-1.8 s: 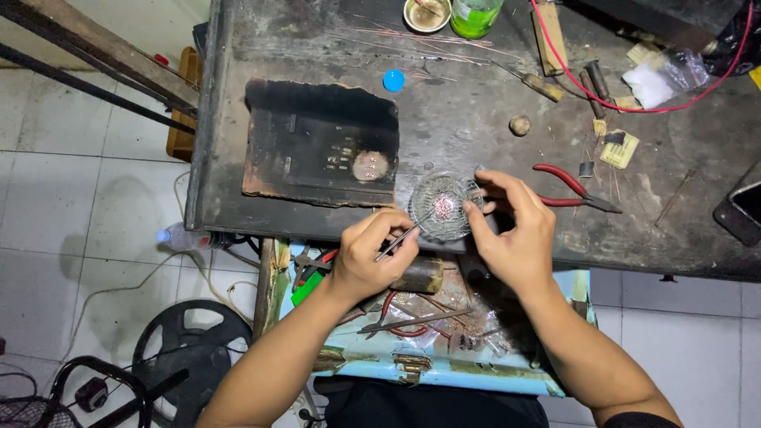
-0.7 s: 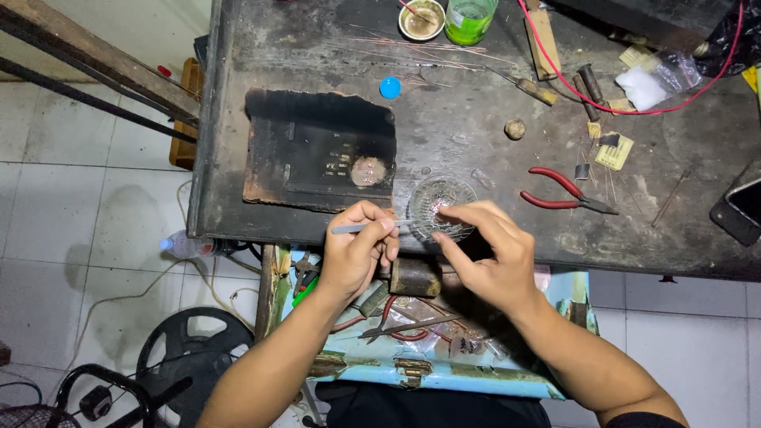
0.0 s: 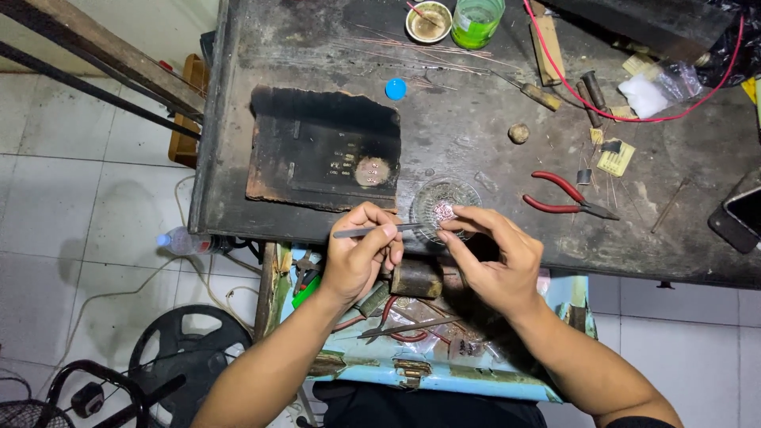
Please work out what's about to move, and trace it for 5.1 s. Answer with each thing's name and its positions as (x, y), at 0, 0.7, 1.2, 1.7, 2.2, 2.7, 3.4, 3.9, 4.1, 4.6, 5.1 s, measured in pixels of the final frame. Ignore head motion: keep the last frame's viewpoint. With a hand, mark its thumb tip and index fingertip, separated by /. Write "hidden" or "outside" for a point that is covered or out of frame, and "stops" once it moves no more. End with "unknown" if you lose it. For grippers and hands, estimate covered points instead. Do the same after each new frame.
metal tweezers: (378, 229) (383, 230) (329, 205) (342, 190) (339, 190) (342, 188) (342, 189) (341, 189) (340, 190) (340, 190) (358, 226)
left hand: (393, 226)/(390, 228) (396, 228)/(395, 229) (345, 191)/(343, 195) (349, 186)/(348, 184) (346, 183)/(344, 183) (346, 183)/(348, 184) (347, 184)/(349, 184) (348, 184)/(349, 184) (349, 184)/(349, 184) (347, 184)/(348, 185) (374, 220)/(375, 226)
right hand: (443, 229)/(450, 211) (443, 230)/(450, 215) (455, 222)/(466, 202) (462, 218)/(470, 199) (461, 217)/(469, 199) (458, 216)/(466, 198) (460, 217)/(465, 201) (457, 218)/(462, 202) (458, 217)/(463, 201) (456, 219)/(460, 204) (433, 239)/(444, 212)

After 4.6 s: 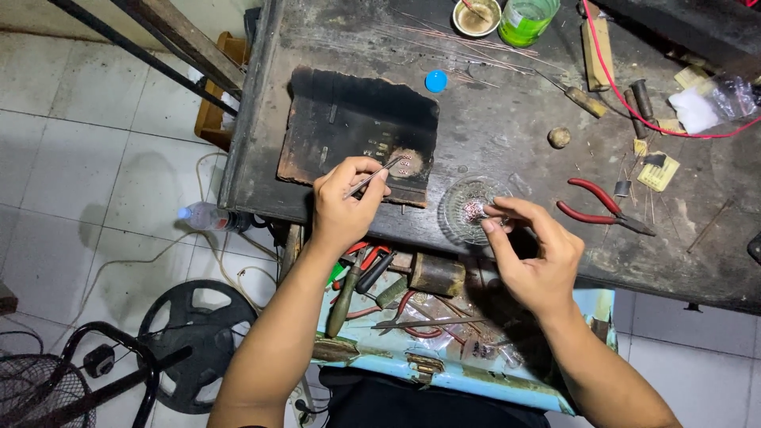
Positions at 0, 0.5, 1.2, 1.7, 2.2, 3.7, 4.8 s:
metal tweezers: (372, 177) (387, 215) (400, 224) (406, 226) (402, 223) (374, 181) (390, 197)
left hand: (380, 172)/(381, 173) (404, 211)/(404, 218) (414, 223)/(412, 228) (420, 225)/(419, 229) (418, 223)/(418, 225) (383, 174)/(384, 175) (402, 190)/(403, 189)
right hand: (489, 217)/(495, 202) (464, 235)/(479, 209) (471, 240)/(499, 215) (472, 239)/(502, 214) (467, 237)/(503, 206) (495, 221)/(517, 198) (497, 218)/(517, 196)

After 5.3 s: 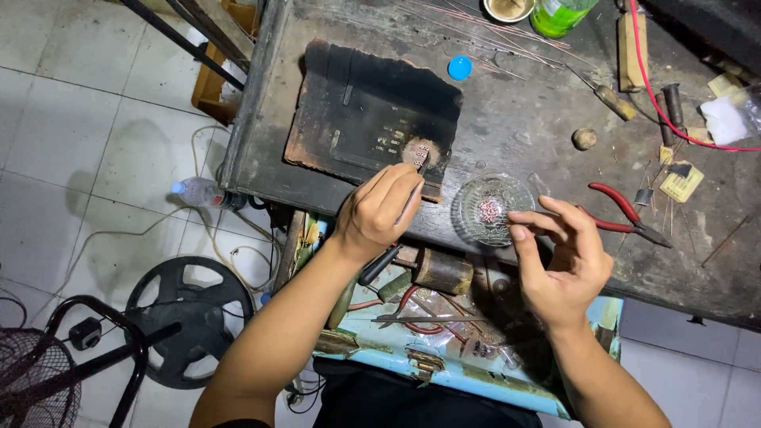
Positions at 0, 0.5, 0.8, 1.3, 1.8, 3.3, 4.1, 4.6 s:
metal tweezers: (411, 188) (413, 187) (414, 186) (412, 186) (404, 214) (437, 252) (445, 265) (445, 276)
left hand: (426, 184)/(423, 180) (424, 183)/(422, 179) (423, 183)/(422, 178) (423, 184)/(423, 180) (428, 200)/(425, 197) (463, 245)/(455, 246) (463, 265)/(455, 264) (463, 276)/(457, 277)
right hand: (518, 222)/(542, 200) (518, 223)/(542, 201) (518, 222)/(541, 200) (518, 222)/(541, 201) (543, 206)/(569, 188) (510, 225)/(507, 219) (504, 246)/(507, 248) (504, 251)/(517, 242)

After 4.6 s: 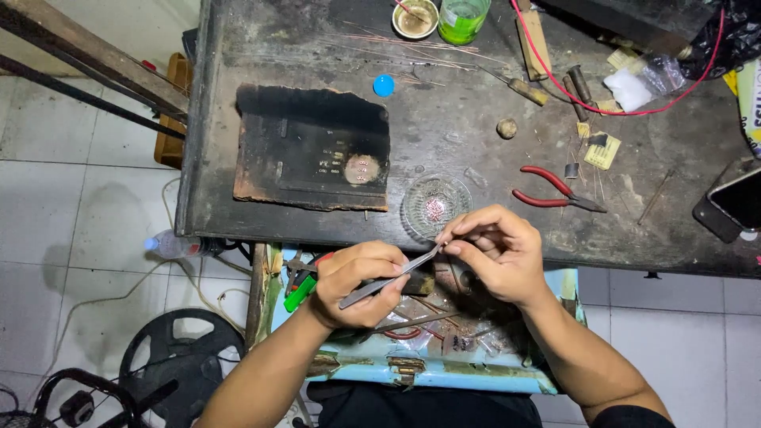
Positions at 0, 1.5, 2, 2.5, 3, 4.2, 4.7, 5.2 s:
metal tweezers: (390, 277) (385, 265) (332, 216) (331, 191) (336, 187) (344, 184) (344, 185) (356, 222)
left hand: (407, 273)/(401, 275) (407, 262)/(398, 263) (340, 198)/(344, 202) (336, 183)/(338, 186) (343, 178)/(344, 178) (352, 175)/(351, 177) (350, 177)/(348, 177) (374, 204)/(373, 209)
right hand: (447, 243)/(456, 233) (441, 239)/(452, 233) (456, 204)/(460, 195) (450, 206)/(452, 201) stops

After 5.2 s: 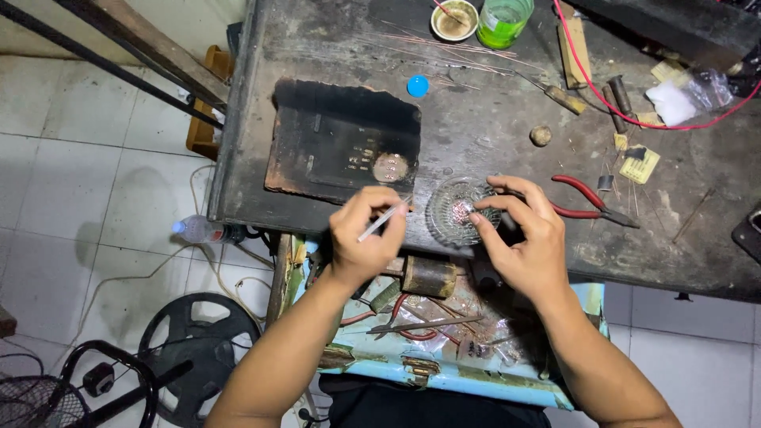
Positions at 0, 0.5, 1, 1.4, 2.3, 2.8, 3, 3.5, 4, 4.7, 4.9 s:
metal tweezers: (383, 220) (417, 240) (419, 238) (419, 239) (418, 229) (411, 231) (403, 221) (412, 224) (397, 220) (364, 177) (365, 177)
left hand: (403, 204)/(401, 208) (434, 227)/(429, 230) (437, 227)/(433, 227) (439, 227)/(435, 227) (429, 226)/(426, 227) (423, 228)/(419, 228) (412, 219)/(411, 218) (419, 224)/(420, 224) (411, 216)/(412, 214) (371, 172)/(371, 171) (371, 173)/(370, 172)
right hand: (474, 212)/(479, 207) (479, 214)/(480, 204) (480, 216)/(479, 207) (479, 217)/(476, 207) (474, 221)/(474, 212) (470, 224)/(470, 222) (472, 223)/(473, 223) (468, 226)/(471, 226) (464, 227)/(470, 220) (470, 216)/(475, 212) (471, 216)/(474, 212)

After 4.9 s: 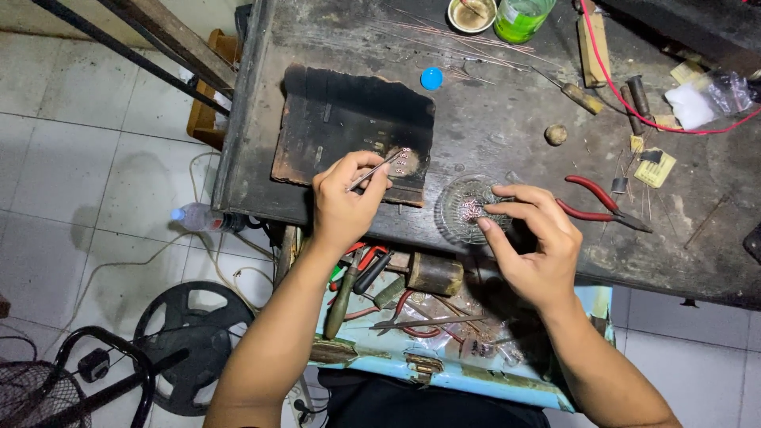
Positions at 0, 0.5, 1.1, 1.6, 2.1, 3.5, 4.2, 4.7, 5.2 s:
metal tweezers: (376, 170) (373, 172) (373, 172) (374, 172) (397, 218) (427, 248) (408, 223) (415, 224) (377, 207)
left hand: (382, 166)/(381, 165) (379, 166)/(380, 165) (380, 167)/(381, 166) (381, 166)/(382, 165) (424, 206)/(423, 206) (456, 232)/(449, 234) (424, 219)/(422, 224) (430, 220)/(429, 222) (402, 193)/(402, 197)
right hand: (484, 214)/(488, 210) (485, 213)/(489, 210) (485, 214)/(489, 210) (486, 213)/(488, 210) (494, 208)/(497, 205) (478, 221)/(485, 214) (477, 220)/(479, 217) (476, 222)/(474, 218) (482, 216)/(490, 197)

